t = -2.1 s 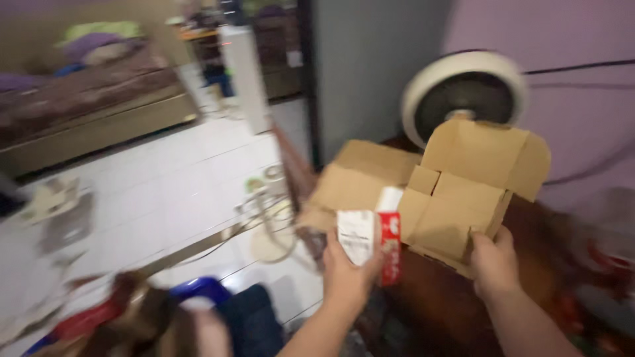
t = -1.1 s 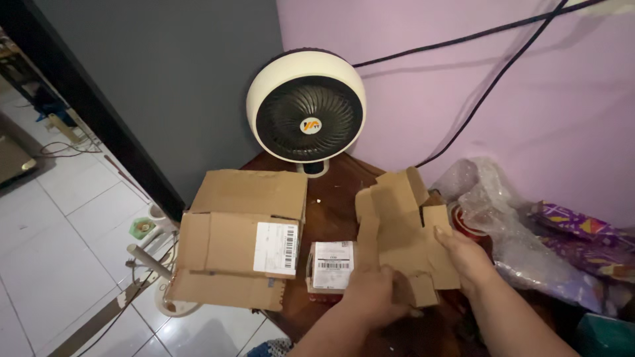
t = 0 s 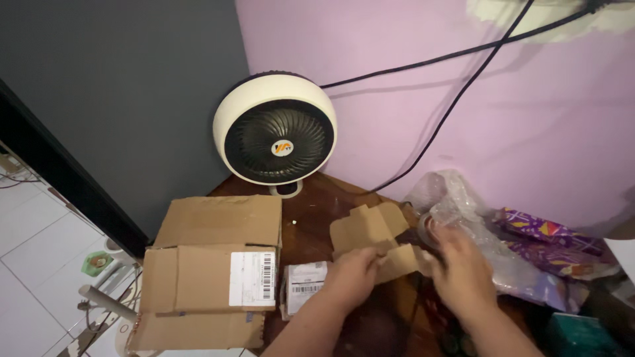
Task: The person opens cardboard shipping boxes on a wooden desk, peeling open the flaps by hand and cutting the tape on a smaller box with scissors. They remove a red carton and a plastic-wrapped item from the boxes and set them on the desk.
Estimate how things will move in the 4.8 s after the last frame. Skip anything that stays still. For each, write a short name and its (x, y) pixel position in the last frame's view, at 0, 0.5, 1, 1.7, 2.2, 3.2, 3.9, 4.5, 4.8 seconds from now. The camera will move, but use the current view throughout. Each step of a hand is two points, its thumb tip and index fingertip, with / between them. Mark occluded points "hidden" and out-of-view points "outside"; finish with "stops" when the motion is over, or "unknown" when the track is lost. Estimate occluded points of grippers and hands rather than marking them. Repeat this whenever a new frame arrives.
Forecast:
small unfolded brown cardboard box: (377, 243) (376, 243) (378, 245) (377, 248) (379, 244) (210, 228) (215, 216) (209, 212) (209, 212)
small box with red fragile tape: (304, 289) (304, 289) (304, 289) (304, 289) (304, 289) (304, 289) (304, 289) (356, 250) (360, 266)
left hand: (377, 260)/(382, 250) (362, 252)/(367, 250) (366, 269)/(366, 264) (354, 243)/(330, 227) (363, 236)/(333, 214) (184, 238)/(157, 223) (229, 237)/(220, 219) (257, 219)/(255, 214) (338, 261)/(346, 249)
right hand: (432, 256)/(438, 229) (414, 292)/(414, 273) (413, 271)/(417, 254) (384, 239)/(381, 208) (394, 245)/(402, 206) (263, 248)/(273, 207) (252, 254)/(256, 230) (345, 268)/(367, 210) (369, 308)/(364, 232)

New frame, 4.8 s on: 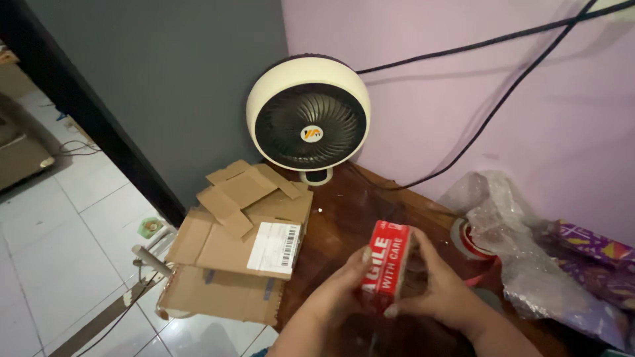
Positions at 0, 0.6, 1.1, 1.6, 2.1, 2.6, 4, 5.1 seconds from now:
small box with red fragile tape: (388, 266) (369, 306) (363, 276) (382, 260) (397, 261) (396, 269) (377, 273) (363, 278)
scissors with black and green handles: hidden hidden hidden hidden hidden hidden (547, 348) (515, 254)
red ribbon: (481, 279) (481, 279) (481, 279) (481, 279) (481, 279) (481, 279) (481, 279) (485, 340)
gray oval pad: (486, 300) (486, 300) (486, 300) (486, 300) (486, 300) (486, 300) (532, 282) (494, 308)
left hand: (365, 258)/(376, 246) (347, 263)/(391, 292) (367, 287)/(361, 261) (386, 284)/(366, 234) (391, 278)/(353, 220) (369, 279)/(369, 255) (389, 306)/(361, 270) (462, 327)/(454, 320)
right hand: (393, 311)/(397, 231) (380, 331)/(373, 275) (371, 321)/(371, 298) (399, 295)/(391, 285) (416, 269)/(416, 234) (410, 307)/(407, 248) (539, 330)/(546, 330) (558, 271)/(531, 273)

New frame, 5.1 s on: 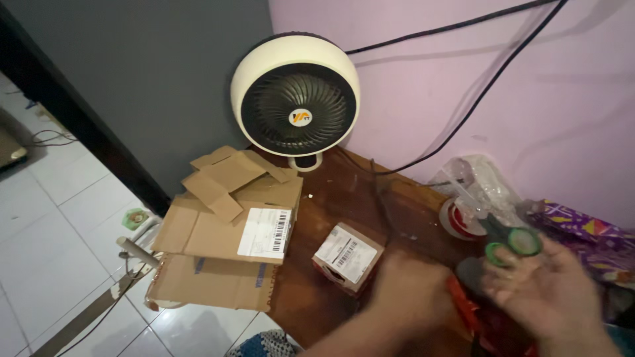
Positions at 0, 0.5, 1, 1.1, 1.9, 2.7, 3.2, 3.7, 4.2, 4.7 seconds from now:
small box with red fragile tape: (348, 258) (356, 269) (344, 266) (341, 272) (338, 271) (361, 245) (355, 240) (370, 237) (374, 235) (376, 262)
scissors with black and green handles: (493, 226) (399, 265) (399, 273) (387, 292) (446, 240) (397, 250) (387, 239) (417, 237) (415, 232) (405, 223)
red ribbon: (466, 307) (458, 303) (458, 303) (458, 303) (480, 235) (480, 275) stops
left hand: (444, 298)/(437, 292) (349, 293)/(346, 237) (346, 295)/(328, 227) (339, 302)/(333, 230) (342, 296)/(340, 245) (363, 277)/(331, 223) (357, 273)/(318, 221) (349, 258)/(334, 210) (373, 267)/(342, 209) (364, 245)/(350, 233)
right hand: (533, 240)/(509, 243) (393, 284)/(389, 280) (370, 308)/(394, 280) (388, 316)/(394, 278) (451, 270)/(466, 245) (377, 270)/(393, 235) (374, 276)/(381, 240) (403, 259)/(403, 229) (394, 253)/(407, 231) (379, 237)/(394, 231)

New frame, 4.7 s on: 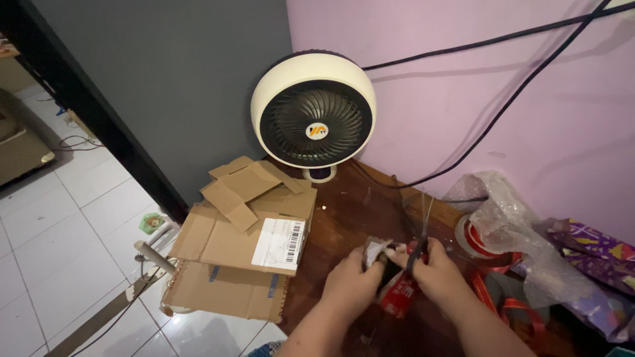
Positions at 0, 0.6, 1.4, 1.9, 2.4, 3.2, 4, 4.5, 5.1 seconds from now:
small box with red fragile tape: (391, 278) (391, 276) (352, 236) (345, 231) (351, 239) (352, 251) (350, 261) (349, 259) (351, 246)
scissors with black and green handles: (422, 240) (418, 234) (421, 269) (438, 266) (434, 268) (428, 276) (412, 285) (407, 282) hidden
left hand: (380, 261)/(365, 247) (378, 255)/(368, 239) (325, 226)/(352, 232) (319, 214)/(354, 229) (333, 218)/(366, 237) (348, 243)/(362, 259) (344, 247)/(351, 268) (342, 244)/(351, 268) (326, 234)/(349, 244)
right hand: (395, 253)/(410, 247) (411, 249)/(400, 248) (432, 274)/(416, 305) (472, 266)/(447, 318) (469, 266)/(444, 320) (453, 276)/(438, 325) (418, 316)/(414, 317) (406, 315)/(414, 318) (472, 319)/(479, 306)

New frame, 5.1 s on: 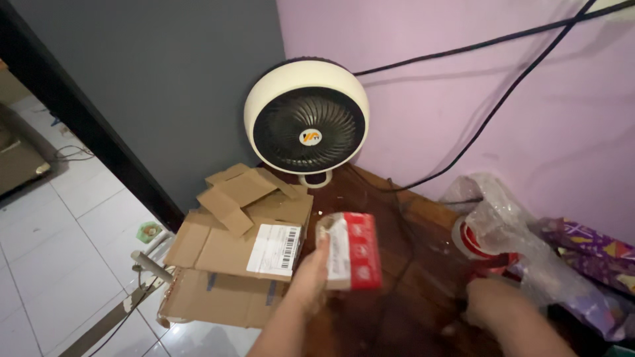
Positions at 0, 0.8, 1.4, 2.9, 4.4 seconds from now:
small box with red fragile tape: (349, 251) (370, 267) (374, 283) (363, 324) (368, 303)
left hand: (324, 239)/(347, 248) (346, 247)/(366, 262) (351, 259)/(366, 268) (383, 268)/(389, 282) (355, 241)/(372, 266)
right hand: (472, 321)/(479, 308) (385, 273)/(388, 246) (385, 282)/(391, 280) (385, 317)/(394, 323) (395, 287)/(392, 265)

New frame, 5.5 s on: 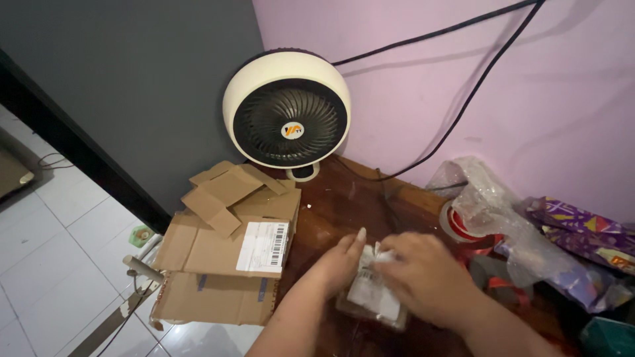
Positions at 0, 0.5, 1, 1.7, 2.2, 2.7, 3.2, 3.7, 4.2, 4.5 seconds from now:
small box with red fragile tape: (375, 292) (371, 315) (368, 326) (368, 290) (362, 305) (364, 308) (364, 299) (359, 298) (375, 249) (376, 236)
left hand: (362, 232)/(364, 237) (370, 260)/(373, 269) (383, 265)/(374, 270) (364, 243)/(372, 245) (357, 247)/(372, 259) (369, 246)/(372, 264) (363, 235)/(372, 258) (364, 233)/(373, 257) (349, 223)/(351, 218) (366, 241)/(350, 223)
right hand: (384, 278)/(380, 263) (377, 319)/(378, 295) (385, 316)/(377, 309) (385, 277)/(397, 272) (387, 314)/(382, 298) (381, 299)/(383, 293) (391, 294)/(388, 280) (393, 304)/(386, 294) (397, 240)/(406, 241) (389, 240)/(391, 250)

